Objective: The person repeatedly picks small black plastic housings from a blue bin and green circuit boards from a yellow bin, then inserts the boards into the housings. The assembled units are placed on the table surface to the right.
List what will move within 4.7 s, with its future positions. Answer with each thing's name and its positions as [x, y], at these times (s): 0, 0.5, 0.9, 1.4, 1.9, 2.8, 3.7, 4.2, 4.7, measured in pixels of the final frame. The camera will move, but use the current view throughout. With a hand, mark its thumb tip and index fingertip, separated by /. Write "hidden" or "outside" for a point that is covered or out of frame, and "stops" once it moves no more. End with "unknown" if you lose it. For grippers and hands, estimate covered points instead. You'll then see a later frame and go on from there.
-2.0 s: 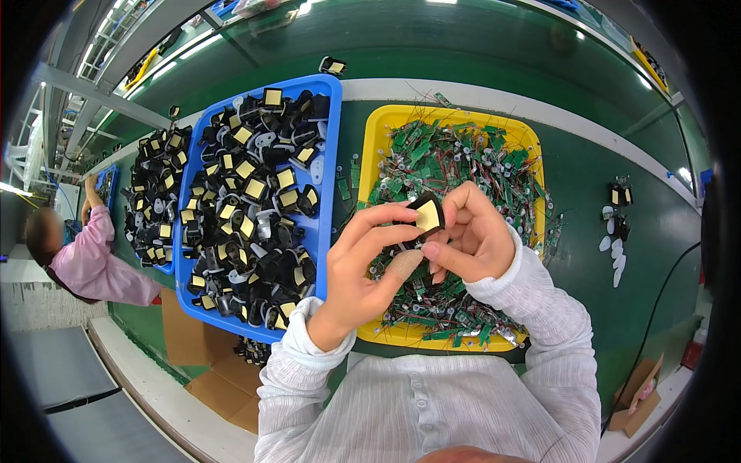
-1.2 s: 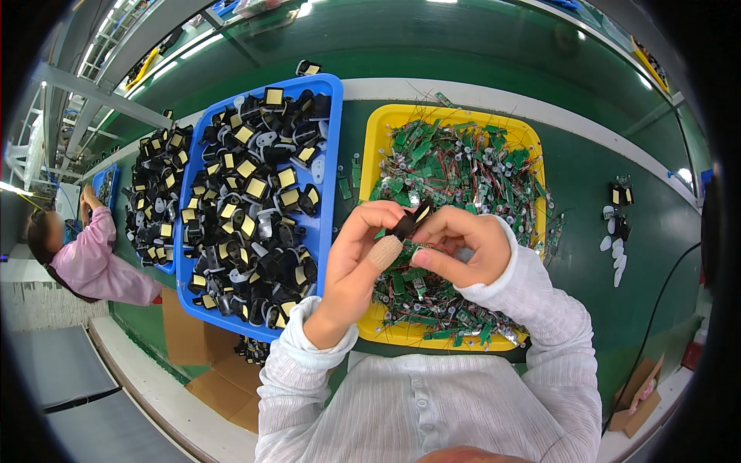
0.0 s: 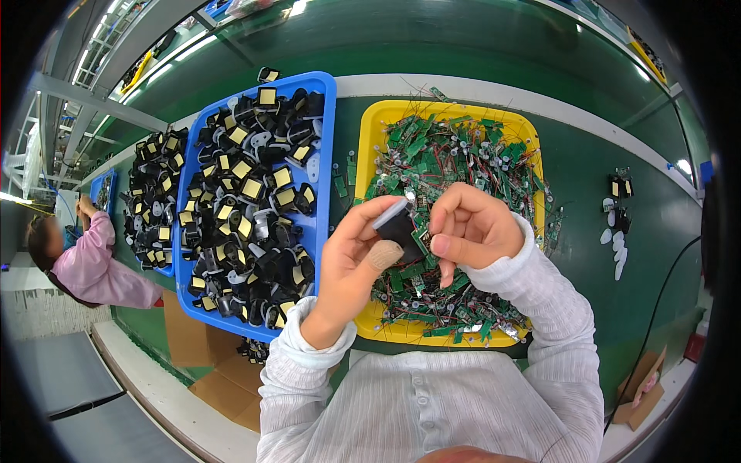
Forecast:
black plastic housing with yellow pad: [398, 231] [399, 234] [402, 235] [401, 229] [390, 243] [479, 60] [430, 59] stops
green circuit board with wires: [423, 241] [431, 238] [432, 242] [426, 242] [409, 263] [488, 68] [426, 69] stops
black plastic housing with yellow pad: hidden hidden hidden hidden hidden hidden [344, 190] [376, 199] [385, 202]
left hand: [397, 249]/[395, 201] [397, 252]/[394, 197] [407, 254]/[398, 198] [422, 259]/[401, 195] [413, 264]/[404, 213] [311, 215]/[306, 194] [336, 202]/[338, 191] [388, 238]/[370, 211] [397, 243]/[376, 219]
right hand: [433, 244]/[438, 230] [437, 234]/[439, 223] [433, 239]/[435, 228] [432, 249]/[435, 243] [435, 267]/[438, 254] [490, 75]/[493, 68] [429, 191]/[444, 177] [402, 233]/[411, 219] [412, 233]/[419, 226]

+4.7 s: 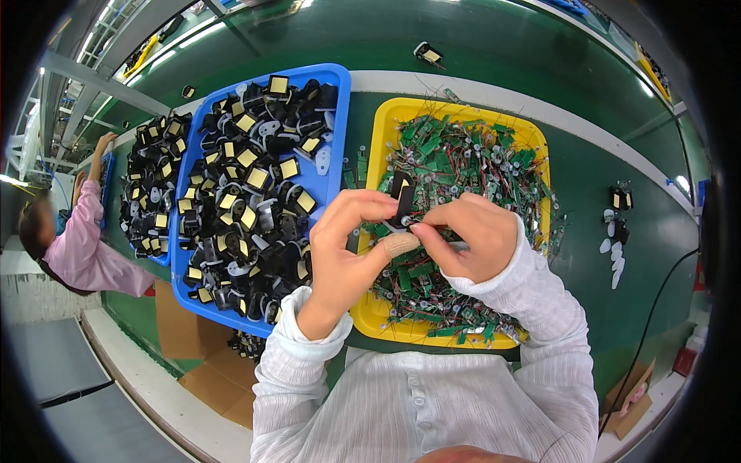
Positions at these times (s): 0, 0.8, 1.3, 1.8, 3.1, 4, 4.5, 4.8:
black plastic housing with yellow pad: [401, 199] [412, 210] [415, 209] [414, 206] [415, 236] [417, 220] [422, 223] [412, 228]
green circuit board with wires: [417, 225] [412, 241] [413, 236] [426, 225] [436, 236] [428, 241] stops
left hand: [410, 241]/[390, 215] [389, 240]/[391, 217] [393, 233]/[398, 214] [409, 242]/[402, 210] [402, 244]/[407, 206] [415, 247]/[414, 186] [418, 243]/[416, 191] [416, 247]/[413, 199]
right hand: [426, 231]/[434, 225] [415, 258]/[418, 233] [416, 252]/[417, 232] [426, 240]/[426, 222] [434, 244]/[441, 233] [432, 256]/[439, 243] [434, 254]/[445, 242] [437, 253]/[446, 237]

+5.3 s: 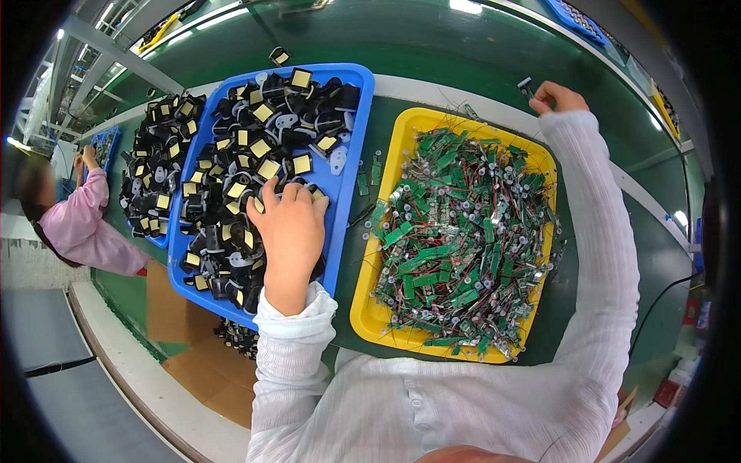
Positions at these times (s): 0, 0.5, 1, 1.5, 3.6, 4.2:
black plastic housing with yellow pad: [528, 89] [512, 92] stops
green circuit board with wires: [495, 166] [522, 102] [522, 102] [522, 102] [522, 102] hidden
black plastic housing with yellow pad: hidden [327, 170] [381, 199] [404, 206] [427, 224] [411, 240]
green circuit board with wires: hidden hidden hidden [473, 205] [428, 250] [442, 244]
left hand: [319, 201]/[305, 199] [330, 186]/[313, 170] [389, 217]/[373, 197] [408, 240]/[391, 210] [414, 245]/[415, 224] [405, 242]/[410, 204]
right hand: [535, 104]/[540, 102] [528, 146]/[534, 138] [496, 183]/[505, 169] [476, 213]/[490, 193] [431, 262]/[431, 245] [456, 255]/[455, 241]

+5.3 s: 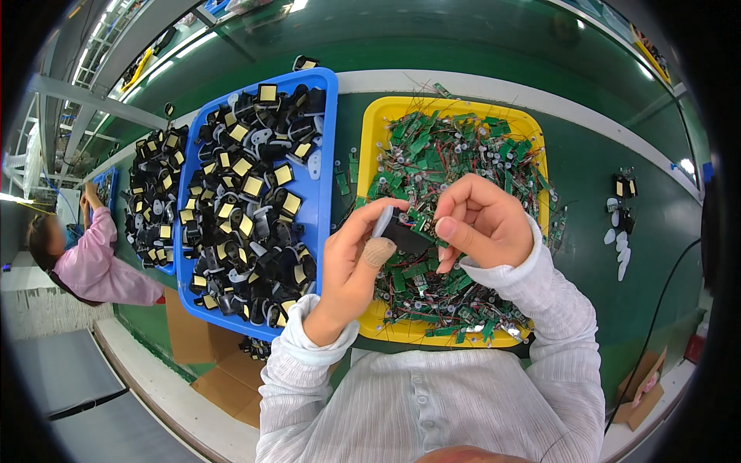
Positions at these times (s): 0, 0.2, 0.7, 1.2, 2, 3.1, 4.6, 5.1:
black plastic housing with yellow pad: [402, 234] [406, 237] [399, 235] [400, 238] [394, 241] [399, 229] [383, 253] [498, 44]
green circuit board with wires: [427, 228] [428, 224] [423, 232] [415, 234] [415, 243] [413, 235] [428, 260] hidden
left hand: [394, 243]/[398, 205] [395, 245]/[402, 205] [381, 239]/[397, 202] [394, 242]/[393, 206] [399, 251]/[393, 213] [402, 253]/[393, 192] [419, 264]/[415, 220] [302, 205]/[276, 187]
right hand: [437, 225]/[439, 217] [436, 221]/[438, 215] [431, 228]/[431, 223] [427, 239]/[429, 231] [426, 241]/[423, 246] [427, 243]/[435, 237] [447, 262]/[449, 248] [516, 63]/[518, 59]

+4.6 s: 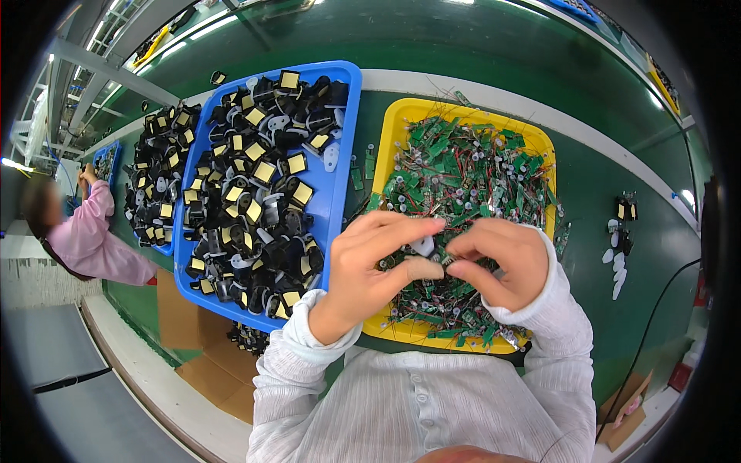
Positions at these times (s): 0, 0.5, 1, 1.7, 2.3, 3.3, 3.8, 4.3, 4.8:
black plastic housing with yellow pad: [426, 247] [524, 61] [512, 64] stops
green circuit board with wires: [446, 262] hidden hidden [508, 79] [508, 79] [508, 79] [508, 79] [508, 79] hidden
black plastic housing with yellow pad: hidden hidden hidden [320, 172] [421, 200] [413, 205] [416, 214] stops
green circuit board with wires: hidden hidden hidden [490, 122] [432, 231] [446, 251] [428, 250] [421, 243] [420, 241]
left hand: [432, 265]/[434, 221] [313, 197]/[288, 176] [302, 187]/[298, 184] [319, 195]/[311, 176] [412, 244]/[406, 211] [416, 248]/[404, 224] [400, 247]/[400, 225] [407, 250]/[408, 222] [400, 241]/[405, 218]
right hand: [460, 266]/[463, 252] [534, 81]/[537, 77] [514, 116]/[509, 102] [497, 132]/[496, 126] [424, 236]/[427, 228] [432, 247]/[444, 244] [420, 256]/[430, 244] [417, 261]/[429, 239] [418, 252]/[425, 235]

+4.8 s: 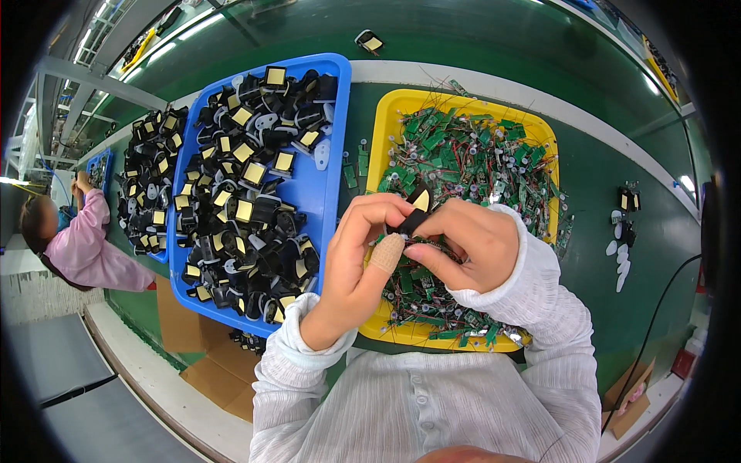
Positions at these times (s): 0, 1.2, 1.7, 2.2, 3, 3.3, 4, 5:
black plastic housing with yellow pad: [416, 211] [404, 218] [404, 218] [401, 213] [402, 248] [404, 247] [400, 243] [407, 227]
left hand: [396, 242]/[400, 218] [388, 244]/[391, 222] [393, 252]/[393, 223] [399, 251]/[389, 219] [386, 245]/[395, 215] [397, 248]/[398, 220] [403, 250]/[402, 223] [412, 249]/[410, 194]
right hand: [416, 253]/[422, 235] [412, 269]/[415, 242] [417, 262]/[420, 240] [425, 249]/[419, 234] [433, 250]/[430, 229] [433, 252]/[432, 228] [433, 267]/[432, 243] [425, 255]/[437, 240]

